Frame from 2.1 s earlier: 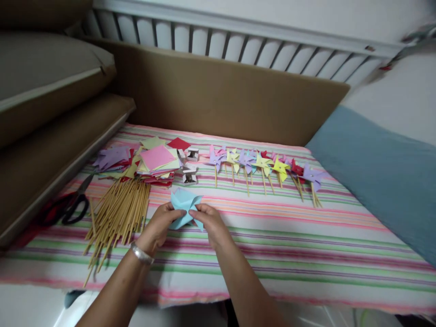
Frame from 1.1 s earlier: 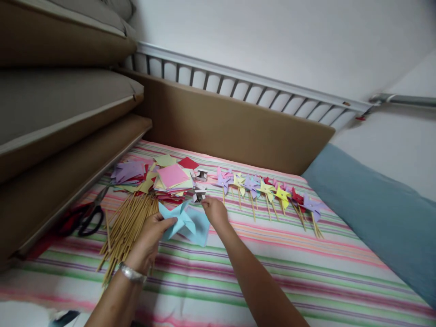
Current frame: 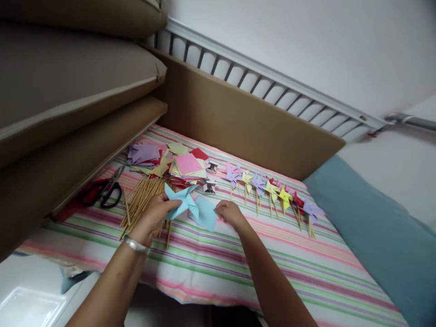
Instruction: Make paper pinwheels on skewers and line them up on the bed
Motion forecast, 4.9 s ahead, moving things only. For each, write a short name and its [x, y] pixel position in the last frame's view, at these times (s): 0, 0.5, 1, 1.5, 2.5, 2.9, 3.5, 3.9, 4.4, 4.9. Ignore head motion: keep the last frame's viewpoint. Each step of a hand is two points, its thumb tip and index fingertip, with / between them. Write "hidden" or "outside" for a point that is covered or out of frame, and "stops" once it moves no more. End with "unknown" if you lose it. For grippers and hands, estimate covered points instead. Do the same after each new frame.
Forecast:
light blue paper pinwheel: [183, 201] [195, 206] [200, 213] [210, 211] [216, 212] stops
small metal pin: hidden [228, 226] [223, 221] [216, 215] stops
left hand: [185, 201]/[183, 199] [196, 207]/[194, 204] [203, 213]/[199, 212] [212, 210]/[209, 206] [220, 213]/[218, 210] [220, 213]/[218, 209] [221, 215]/[218, 212] stops
right hand: [217, 208]/[216, 210] [236, 228]/[232, 228] [231, 231]/[227, 232] [219, 214]/[217, 215] [220, 215]/[218, 216] stops

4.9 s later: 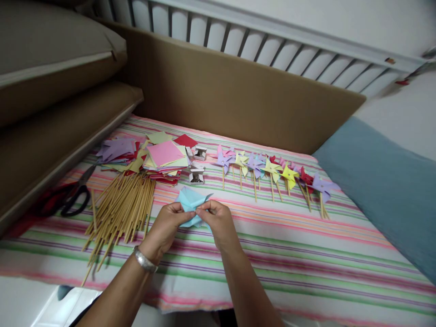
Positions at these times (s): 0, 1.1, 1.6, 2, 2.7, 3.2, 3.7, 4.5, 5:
light blue paper pinwheel: [194, 208] [172, 199] [91, 172] [95, 175] [152, 186] [194, 215] [186, 215] [195, 225] [198, 218]
wooden skewer: hidden hidden [142, 230] [143, 230] [198, 210] [206, 198] [229, 197] [216, 204] [196, 203]
left hand: [198, 212]/[197, 208] [175, 199]/[175, 192] [98, 173]/[93, 167] [101, 177]/[96, 173] [155, 188]/[152, 183] [196, 217]/[192, 218] [186, 217]/[183, 216] [198, 226]/[197, 226] [198, 215]/[199, 214]
right hand: [196, 209]/[199, 212] [201, 202]/[202, 199] [145, 219]/[147, 220] [146, 218]/[149, 223] [198, 206]/[198, 199] [205, 202]/[205, 203] [236, 190]/[237, 191] [215, 199]/[213, 194] [199, 206]/[193, 205]

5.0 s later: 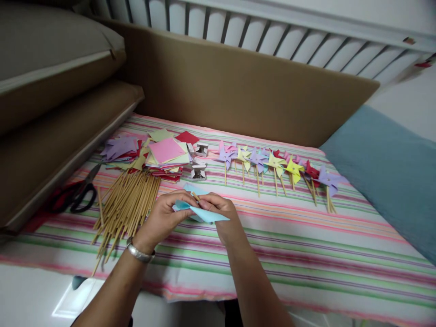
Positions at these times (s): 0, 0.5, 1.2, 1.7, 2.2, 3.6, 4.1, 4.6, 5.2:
light blue paper pinwheel: [199, 213] [196, 209] [194, 208] [193, 206] [190, 203] [285, 169] [316, 170] [314, 174] [314, 174]
wooden skewer: [197, 198] [195, 199] [194, 198] hidden hidden [283, 190] [309, 188] [308, 191] [308, 191]
left hand: [199, 210]/[199, 209] [192, 203]/[194, 202] [190, 202]/[192, 202] [190, 201]/[188, 202] [190, 199]/[188, 192] unknown
right hand: [200, 201]/[194, 200] [198, 202]/[196, 200] [198, 204]/[196, 202] [198, 204]/[195, 203] [198, 203]/[195, 200] [280, 199]/[276, 200] [308, 196]/[309, 195] [312, 224]/[309, 219] [292, 264]/[285, 244]

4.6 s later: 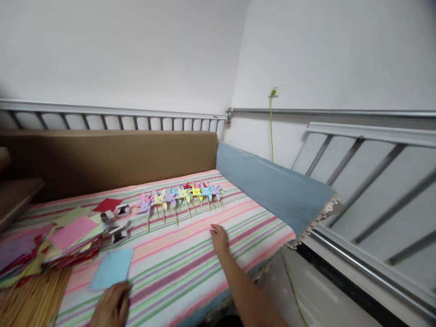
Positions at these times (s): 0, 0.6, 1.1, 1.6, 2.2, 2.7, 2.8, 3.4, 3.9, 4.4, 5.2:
right hand: [211, 228]/[210, 225] [204, 268]/[200, 254] [203, 264]/[199, 256] [201, 266]/[197, 253] [200, 267]/[194, 255] [198, 269]/[192, 258] [198, 268]/[193, 258] [198, 267]/[192, 258] [198, 267]/[192, 257] [197, 268]/[193, 257] [192, 269]/[186, 260]

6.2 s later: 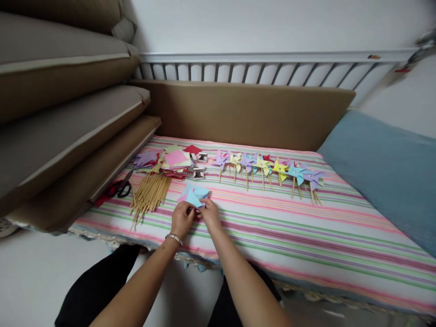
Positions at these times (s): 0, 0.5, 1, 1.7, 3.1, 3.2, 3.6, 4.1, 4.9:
light blue paper square: [197, 196] [194, 192] [200, 192] hidden [190, 190] [191, 190] [195, 189] [194, 191] [196, 198]
lavender paper square: [185, 194] [197, 197] [186, 194] [192, 197] [195, 196] [194, 196] [193, 195] [196, 195] [178, 191]
left hand: [193, 208]/[195, 208] [191, 202]/[191, 202] [180, 198]/[177, 198] [183, 202]/[180, 205] [197, 210]/[198, 203] [197, 210]/[196, 203] [192, 207]/[192, 202] [194, 204]/[195, 206] [180, 195]/[177, 200]

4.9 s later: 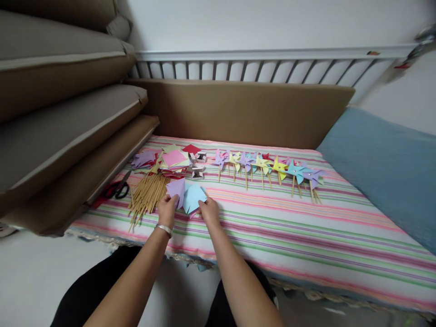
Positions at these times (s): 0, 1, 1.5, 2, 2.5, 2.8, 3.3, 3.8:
light blue paper square: [194, 198] [204, 194] [203, 190] [207, 191] [209, 191] [208, 192] [206, 192] [203, 191]
lavender paper square: [176, 192] [181, 192] [187, 193] [182, 194] [179, 195] [185, 196] stops
left hand: [178, 196]/[175, 200] [183, 198]/[181, 201] [194, 200]/[190, 198] [191, 201]/[188, 199] [187, 201]/[184, 199] [180, 199]/[174, 192] [193, 200]/[195, 200] [191, 202]/[194, 203]

